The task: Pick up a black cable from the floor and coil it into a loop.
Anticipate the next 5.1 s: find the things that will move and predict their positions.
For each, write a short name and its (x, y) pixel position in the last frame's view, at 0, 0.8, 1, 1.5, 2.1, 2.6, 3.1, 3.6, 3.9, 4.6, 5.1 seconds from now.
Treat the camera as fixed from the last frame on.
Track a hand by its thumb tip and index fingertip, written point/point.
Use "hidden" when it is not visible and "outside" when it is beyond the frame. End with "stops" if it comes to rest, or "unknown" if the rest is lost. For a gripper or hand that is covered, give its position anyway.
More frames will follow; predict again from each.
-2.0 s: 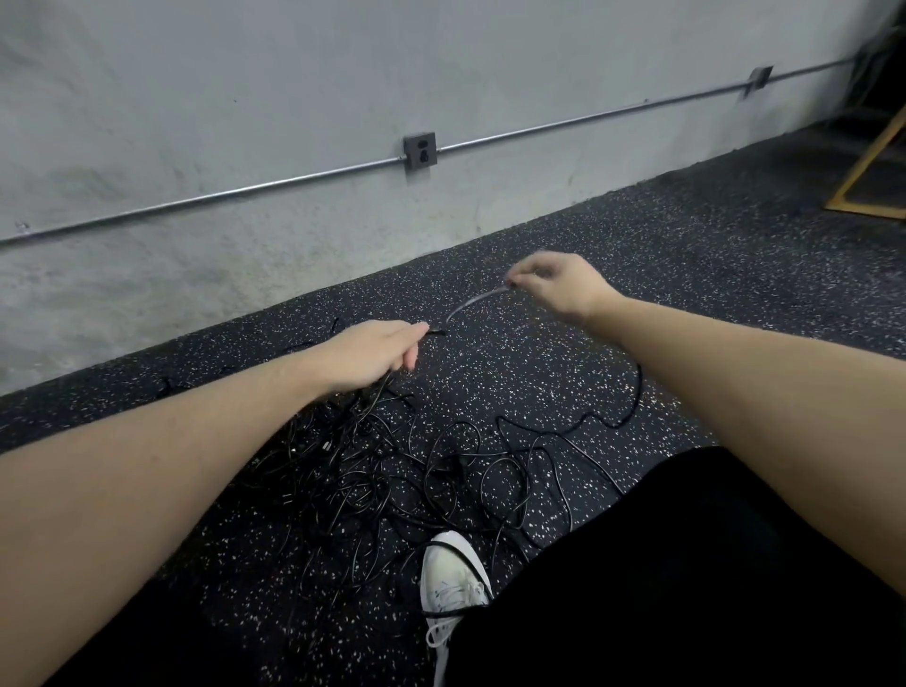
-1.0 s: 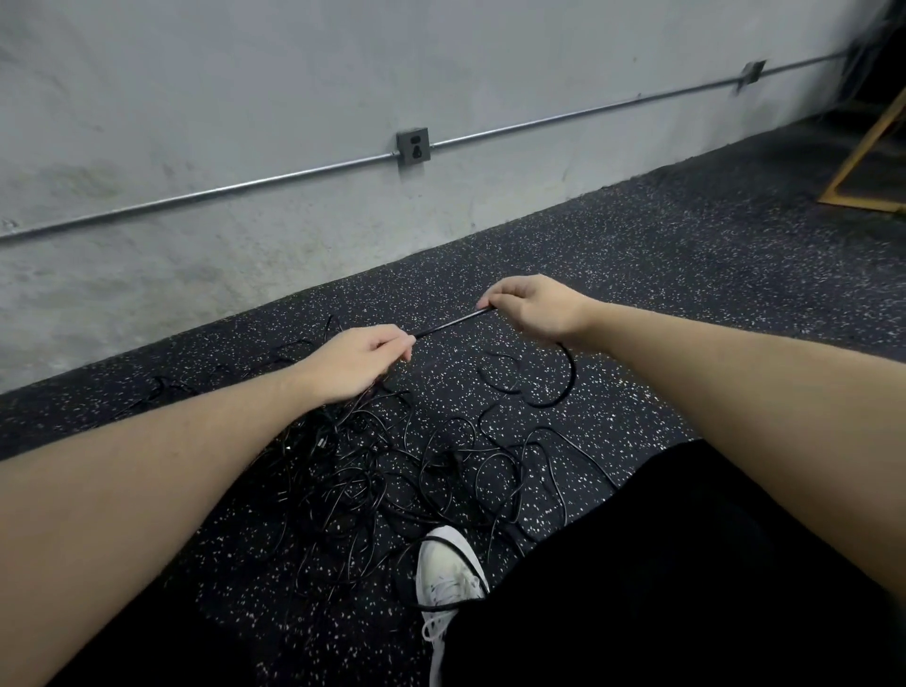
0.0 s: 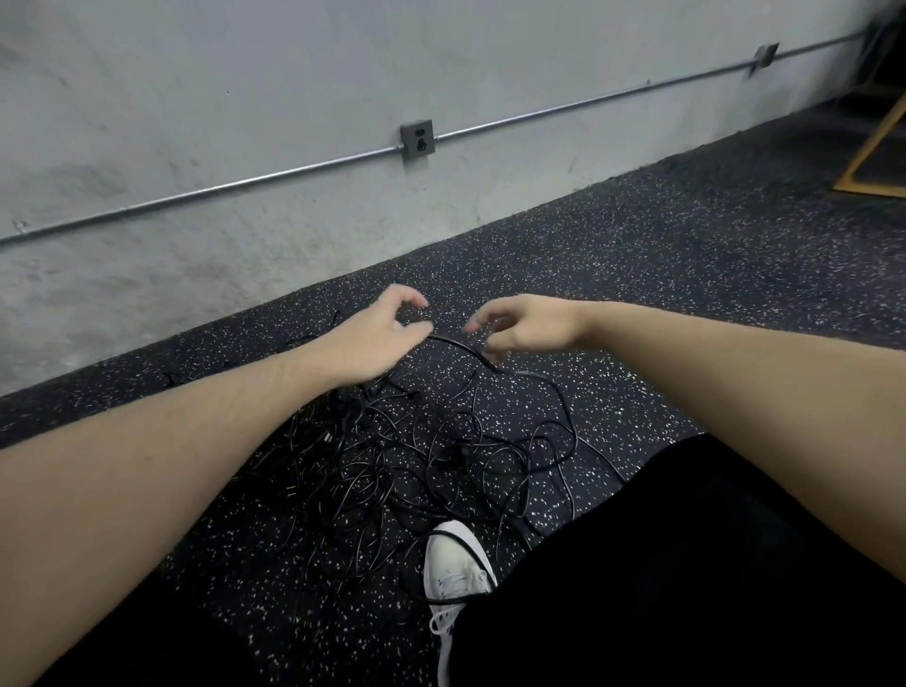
black power cable: (467, 348) (466, 293) (435, 325) (436, 305) (406, 319) (341, 265) (194, 288) (98, 291) (89, 307) (60, 309) outside
left hand: (429, 318)/(431, 305) (409, 322)/(425, 329) (434, 347)/(441, 294) (387, 357)/(382, 389) (417, 360)/(418, 335) (302, 275)/(305, 322) (180, 300)/(199, 350) (163, 354)/(143, 357) (127, 393)/(123, 369) (87, 329)/(138, 320) (11, 291)/(48, 271)
right hand: (487, 347)/(465, 336) (498, 288)/(492, 282) (451, 320)/(439, 298) (484, 272)/(517, 289) (408, 292)/(428, 321) (378, 266)/(372, 268) (200, 274)/(215, 305) (97, 244)/(105, 262) (86, 235)/(56, 261) (133, 254)/(91, 303) (146, 455)/(161, 457)

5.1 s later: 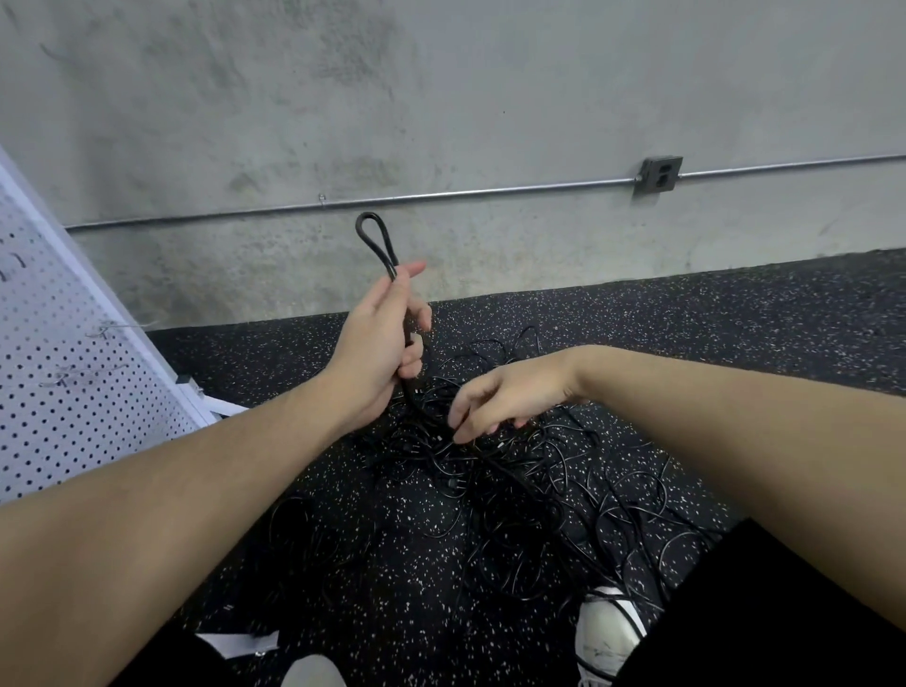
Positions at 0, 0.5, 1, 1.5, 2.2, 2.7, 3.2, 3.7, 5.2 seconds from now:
black power cable: (389, 262) (392, 396) (469, 315) (469, 308) (466, 287) (458, 298) (411, 276) (401, 279) (480, 299)
left hand: (407, 274)/(428, 262) (381, 290)/(392, 279) (500, 353)/(494, 331) (481, 344)/(505, 340) (497, 311)/(503, 349) (493, 330)/(525, 359) (443, 269)/(466, 266) (422, 276)/(442, 281) (501, 315)/(524, 350)
right hand: (451, 436)/(447, 437) (493, 387)/(510, 408) (474, 315)/(521, 331) (508, 271)/(521, 291) (501, 231)/(523, 261) (485, 224)/(515, 267) (469, 362)/(462, 396) (495, 366)/(484, 375) (531, 268)/(544, 282)

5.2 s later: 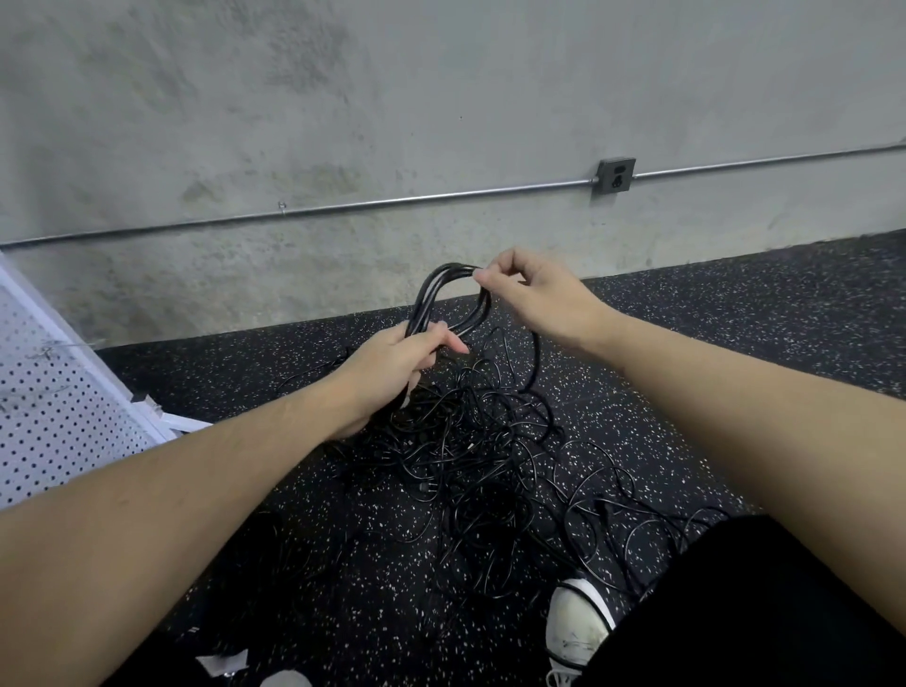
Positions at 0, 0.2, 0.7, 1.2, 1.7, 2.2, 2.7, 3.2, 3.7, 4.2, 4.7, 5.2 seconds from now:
black power cable: (426, 305) (438, 300) (434, 302) (402, 297) (353, 279) (360, 286) (391, 306) (427, 337) (432, 319) (442, 315) (445, 302) (383, 269)
left hand: (448, 320)/(470, 353) (462, 326)/(479, 362) (466, 326)/(497, 360) (435, 319)/(465, 317) (396, 270)/(412, 270) (405, 285)/(399, 299) (411, 306)/(439, 324) (454, 367)/(457, 383) (451, 338)/(456, 385) (471, 333)/(470, 384) (479, 312)/(513, 345) (402, 258)/(445, 269)
right hand: (475, 273)/(489, 286) (468, 255)/(499, 261) (459, 243)/(488, 265) (456, 264)/(413, 300) (426, 362)/(432, 357) (416, 383)/(409, 386) (435, 357)/(445, 370) (454, 341)/(477, 358) (461, 277)/(475, 290) (458, 253)/(472, 284) (469, 225)/(494, 260) (432, 414)/(395, 418)

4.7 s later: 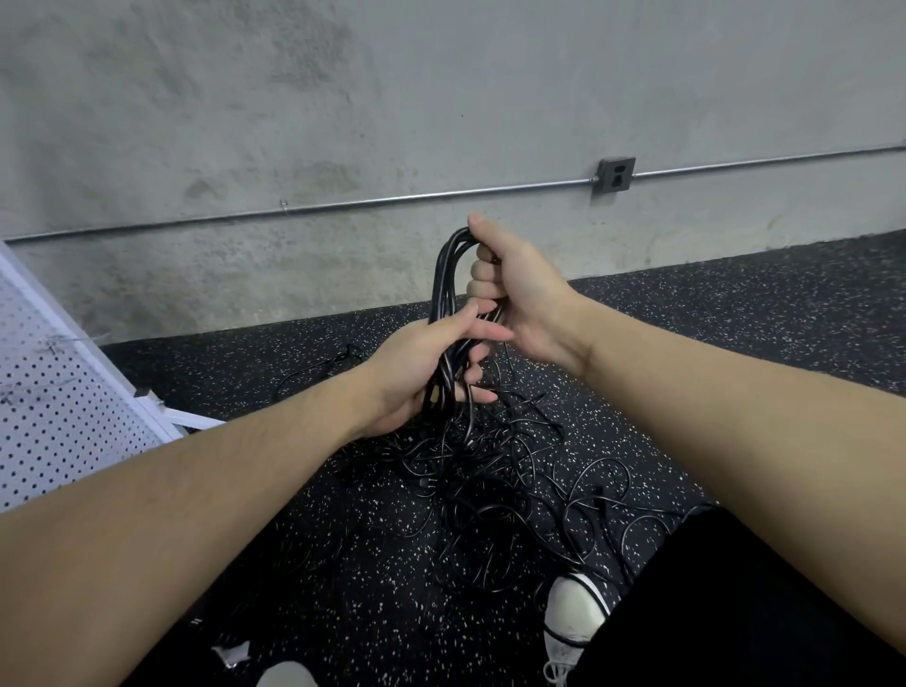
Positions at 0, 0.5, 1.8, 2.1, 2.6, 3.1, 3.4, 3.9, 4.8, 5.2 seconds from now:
black power cable: (446, 297) (385, 264) (439, 292) (430, 312) (433, 304) (430, 314) (455, 303) (473, 294) (390, 273) (402, 284)
left hand: (480, 307)/(512, 340) (404, 254)/(446, 264) (439, 273)/(474, 331) (466, 350)/(460, 353) (446, 314)/(469, 356) (442, 327)/(469, 373) (473, 322)/(499, 368) (489, 309)/(522, 357) (406, 260)/(444, 273) (424, 286)/(454, 303)
right hand: (470, 221)/(495, 256) (433, 407)/(396, 411) (416, 357)/(480, 339) (455, 346)/(471, 327) (463, 292)/(469, 284) (458, 281)/(496, 300) (463, 251)/(497, 264) (497, 214)/(514, 244) (457, 350)/(513, 384) (473, 310)/(484, 330)

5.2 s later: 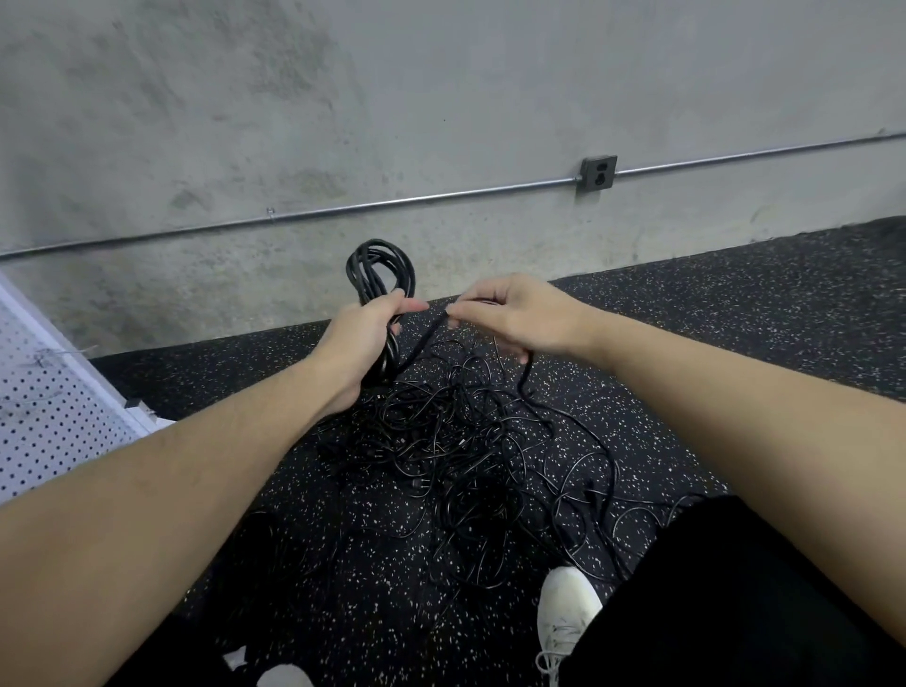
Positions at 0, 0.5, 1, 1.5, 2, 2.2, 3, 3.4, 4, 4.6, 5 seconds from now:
black power cable: (379, 288) (423, 309) (428, 307) (427, 299) (420, 289) (391, 280) (391, 293) (433, 322) (414, 318) (435, 310) (431, 308)
left hand: (402, 288)/(433, 304) (453, 329)/(466, 349) (448, 321)/(456, 372) (454, 314)/(462, 365) (442, 292)/(469, 330) (416, 281)/(447, 309) (413, 295)/(435, 329) (483, 361)/(464, 370) (436, 349)/(444, 375) (449, 355)/(464, 379) (447, 353)/(486, 364)
right hand: (448, 310)/(461, 329) (457, 261)/(441, 283) (473, 238)/(455, 257) (458, 215)/(449, 263) (462, 323)/(447, 339) (450, 376)/(441, 394) (426, 322)/(456, 344) (435, 287)/(469, 319) (466, 282)/(472, 296) (447, 251)/(463, 243) (448, 229)/(460, 231)

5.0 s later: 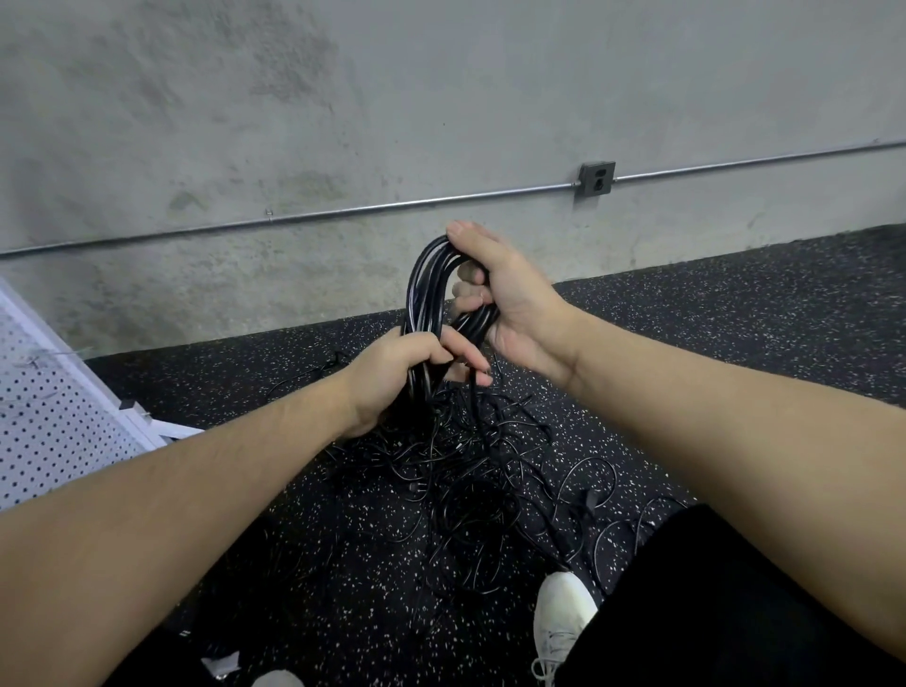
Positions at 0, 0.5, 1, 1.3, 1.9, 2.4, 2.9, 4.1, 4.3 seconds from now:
black power cable: (430, 312) (408, 298) (359, 280) (343, 294) (424, 316) (411, 317) (423, 300) (381, 284) (374, 280)
left hand: (446, 357)/(485, 368) (421, 331)/(457, 331) (384, 302)/(414, 298) (391, 311)/(389, 318) (470, 326)/(467, 363) (427, 344)/(447, 374) (440, 341)/(429, 367) (399, 310)/(421, 314) (398, 307)/(413, 317)
right hand: (448, 233)/(459, 235) (457, 360)/(422, 361) (447, 420)/(485, 430) (460, 335)/(456, 362) (434, 278)/(466, 309) (452, 273)/(471, 296) (447, 232)/(455, 251) (438, 419)/(462, 426) (446, 411)/(503, 430)

